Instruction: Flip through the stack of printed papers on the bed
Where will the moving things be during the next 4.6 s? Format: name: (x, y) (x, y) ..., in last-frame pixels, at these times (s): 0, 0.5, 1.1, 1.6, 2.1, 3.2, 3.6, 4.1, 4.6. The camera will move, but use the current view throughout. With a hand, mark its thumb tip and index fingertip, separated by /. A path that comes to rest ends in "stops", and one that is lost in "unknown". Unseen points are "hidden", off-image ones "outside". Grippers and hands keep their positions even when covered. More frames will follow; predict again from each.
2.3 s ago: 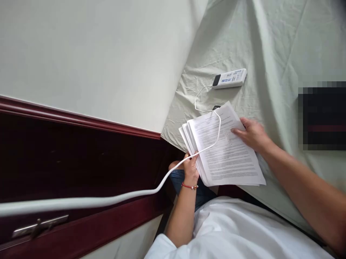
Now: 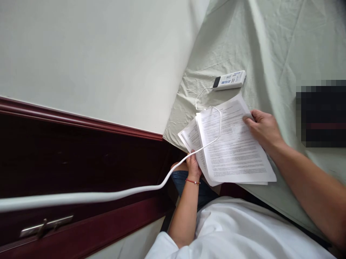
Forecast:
stack of printed papers: (229, 142) (225, 148) (228, 140) (228, 140) (226, 150) (234, 157) (231, 159) (230, 160) (223, 171)
left hand: (194, 149)/(195, 147) (198, 149)/(197, 148) (197, 150)/(196, 147) (197, 149)/(196, 146) (199, 152)/(199, 148) (205, 148)/(204, 149) (195, 144)/(204, 145) (203, 150)/(202, 147) unknown

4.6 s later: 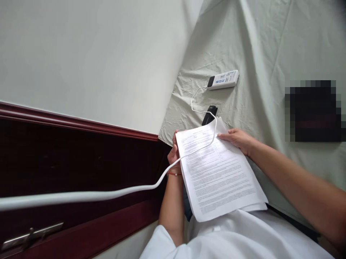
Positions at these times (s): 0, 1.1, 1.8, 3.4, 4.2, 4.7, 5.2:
stack of printed papers: (218, 169) (218, 173) (216, 162) (212, 155) (212, 153) (212, 154) (212, 164)
right hand: (215, 137)/(217, 139) (212, 142)/(213, 144) (219, 131)/(220, 133) (223, 127)/(223, 129) (224, 125)/(224, 129) (222, 127)/(221, 130) (213, 134)/(213, 138)

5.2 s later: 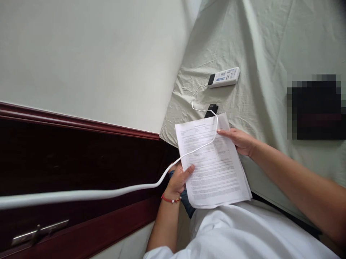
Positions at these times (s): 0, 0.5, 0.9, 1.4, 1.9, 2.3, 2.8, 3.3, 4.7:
stack of printed papers: (212, 162) (211, 172) (211, 171) (214, 172) (222, 172) (228, 168) (224, 166) (225, 158) (225, 158)
left hand: (195, 165)/(197, 159) (202, 185)/(200, 172) (180, 161)/(182, 151) (181, 145)/(180, 142) (194, 146)/(193, 146) (203, 141)/(200, 141) unknown
right hand: (213, 132)/(213, 136) (210, 145)/(208, 146) (212, 147)/(209, 145) (212, 137)/(211, 141) (223, 131)/(230, 138) (229, 128)/(232, 134) (231, 124)/(232, 131) (239, 122)/(238, 129) (241, 123)/(237, 128)

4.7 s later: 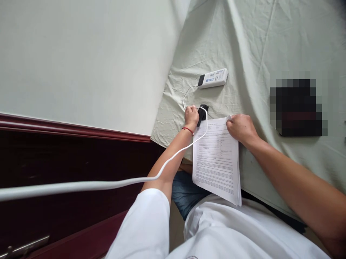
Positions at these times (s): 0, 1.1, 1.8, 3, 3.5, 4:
stack of printed papers: (217, 158) (220, 165) (211, 154) (211, 141) (212, 138) (214, 140)
left hand: (193, 106)/(196, 108) (182, 114)/(184, 117) (191, 151)/(192, 148) unknown
right hand: (230, 123)/(227, 128) (222, 125)/(224, 132) (213, 118)/(218, 128) (221, 123)/(221, 126) (220, 122)/(222, 122) (224, 119)/(227, 124)

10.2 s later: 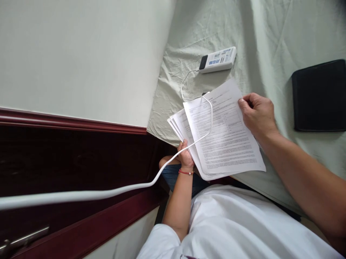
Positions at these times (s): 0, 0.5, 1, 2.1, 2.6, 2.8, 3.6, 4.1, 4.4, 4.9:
stack of printed papers: (220, 132) (218, 136) (218, 140) (222, 163) (224, 164) (223, 161) (223, 155) (223, 156) (224, 156) (225, 158)
left hand: (186, 137)/(188, 142) (187, 137)/(190, 137) (193, 141)/(194, 135) (187, 140)/(187, 135) (185, 129)/(189, 134) (188, 128)/(191, 127) (191, 128)/(192, 130) (189, 132)/(189, 124) (188, 131)/(188, 126) (182, 124)/(189, 130)
right hand: (238, 99)/(238, 106) (233, 106)/(232, 109) (219, 119)/(221, 114) unknown

